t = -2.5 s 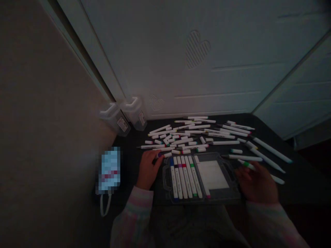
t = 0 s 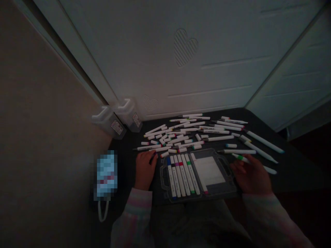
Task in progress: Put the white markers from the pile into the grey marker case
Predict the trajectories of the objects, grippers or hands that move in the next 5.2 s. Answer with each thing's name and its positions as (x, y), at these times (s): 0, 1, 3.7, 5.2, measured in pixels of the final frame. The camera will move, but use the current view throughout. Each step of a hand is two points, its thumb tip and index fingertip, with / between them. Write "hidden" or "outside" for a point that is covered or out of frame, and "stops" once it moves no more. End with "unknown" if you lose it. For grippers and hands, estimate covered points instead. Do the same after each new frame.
white marker with green band: (245, 160) (247, 158) (234, 131) (246, 127)
left hand: (156, 156)/(156, 152) (157, 156)/(154, 156) (154, 155)/(151, 156) (156, 155)/(151, 155)
right hand: (247, 154)/(244, 158) (249, 153)/(247, 157) (236, 131)/(233, 128) (230, 126)/(238, 125)

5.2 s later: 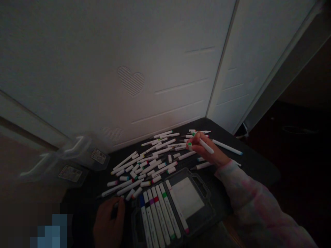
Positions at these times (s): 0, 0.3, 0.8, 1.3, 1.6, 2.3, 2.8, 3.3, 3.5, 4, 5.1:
white marker with green band: (204, 145) (206, 144) (198, 146) (173, 163) (171, 167) (172, 168) (164, 171) (163, 172) (167, 163) (166, 165) (164, 180)
white marker cap with green end: (190, 145) (192, 147) (186, 148) (161, 167) (159, 172) (160, 173) (151, 169) (149, 171) (156, 177) (160, 181) (157, 177)
left hand: (122, 202)/(120, 201) (122, 201)/(120, 201) (119, 201)/(119, 199) (157, 173)/(155, 162) (160, 176)/(159, 170) (162, 177)/(161, 172) (154, 171)/(152, 168) (151, 171)/(148, 167) (156, 174)/(155, 168) (163, 183)/(158, 178) (159, 182)/(154, 174)
right hand: (191, 147)/(198, 143) (195, 148)/(199, 143) (186, 148)/(191, 146) (162, 169)/(167, 160) (160, 175)/(165, 165) (163, 177)/(165, 167) (166, 169)/(163, 163) (165, 175)/(167, 167) (166, 160)/(164, 156) (167, 159)/(165, 161) (164, 194)/(160, 184)

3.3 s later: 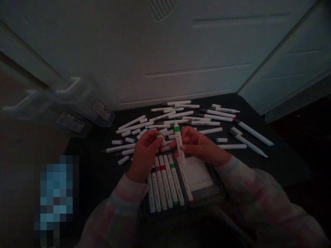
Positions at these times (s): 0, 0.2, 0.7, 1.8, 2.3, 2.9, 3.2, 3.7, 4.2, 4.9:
white marker with green band: (179, 143) (185, 134) (184, 136) (179, 151) (177, 151) (176, 151) (174, 150) (175, 154) (176, 148) (175, 148)
white marker cap with green end: (161, 138) (169, 146) (174, 152) (172, 147) (172, 147) (170, 145) (165, 141) (151, 135) stops
left hand: (163, 138)/(160, 134) (170, 144)/(169, 137) (178, 155)/(172, 148) (174, 153)/(170, 143) (172, 150)/(168, 144) (170, 148)/(169, 144) (170, 145)/(166, 139) (151, 134)/(150, 131) stops
right hand: (182, 147)/(185, 138) (186, 130)/(182, 125) (186, 129)/(183, 131) (178, 166)/(173, 155) (177, 166)/(171, 156) (175, 165)/(171, 156) (173, 163)/(169, 155) (172, 159)/(172, 157) (170, 149)/(171, 153) (169, 151)/(169, 153)

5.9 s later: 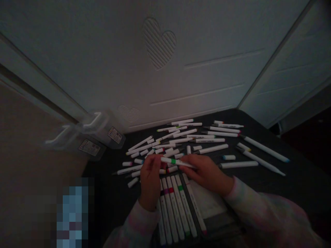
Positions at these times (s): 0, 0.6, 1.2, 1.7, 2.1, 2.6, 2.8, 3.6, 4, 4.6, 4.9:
white marker with green band: (183, 164) (189, 167) (188, 168) (188, 170) (187, 167) (191, 186) (194, 178) (211, 191) (208, 169) (205, 197) (203, 198)
white marker cap with green end: (166, 160) (173, 167) (172, 167) (172, 167) (174, 163) (179, 163) (190, 154) (196, 168) (199, 147) (192, 176) (192, 176)
left hand: (160, 156)/(162, 157) (168, 163)/(172, 179) (166, 163)/(168, 177) (167, 164)/(169, 177) (168, 160)/(171, 174) (173, 162)/(176, 170) (182, 169)/(183, 175) (188, 177)/(190, 180) (184, 184)/(191, 184) (189, 185)/(189, 183) (187, 183)/(189, 183)
right hand: (182, 168)/(179, 163) (198, 152)/(191, 156) (185, 167)/(188, 171) (185, 168)/(190, 172) (185, 165)/(189, 168) (186, 179)/(178, 167) (191, 172)/(181, 147) (195, 169)/(189, 171) (198, 145)/(191, 144) (189, 175)/(190, 171) (190, 176)/(191, 173)

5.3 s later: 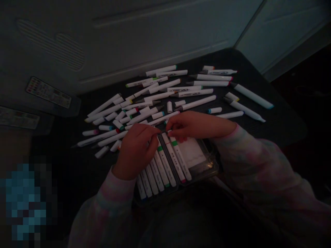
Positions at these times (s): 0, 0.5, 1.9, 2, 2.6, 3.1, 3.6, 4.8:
white marker with green band: (180, 157) (180, 157) (181, 164) (181, 167) (179, 162) stops
left hand: (155, 136)/(160, 134) (157, 138)/(163, 136) (171, 163)/(182, 166) (171, 163)/(182, 165) (168, 160)/(179, 165) (151, 192)/(157, 169) (155, 200)/(151, 175) (149, 179)/(149, 165)
right hand: (169, 136)/(170, 138) (173, 135)/(171, 135) (173, 135)/(170, 134) (173, 135)/(170, 134) (184, 133)/(183, 133) (220, 146)/(216, 142) (220, 152)/(214, 146) (220, 143)/(212, 136)

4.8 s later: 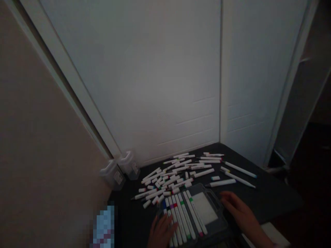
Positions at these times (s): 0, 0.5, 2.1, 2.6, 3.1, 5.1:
smartphone with lit screen: (103, 229) (103, 229) (131, 227) (130, 229) (123, 232) hidden
left hand: (178, 245)/(177, 224) outside/(178, 225) (134, 232)/(121, 220) (131, 233)/(114, 225) (123, 236)/(115, 227) unknown

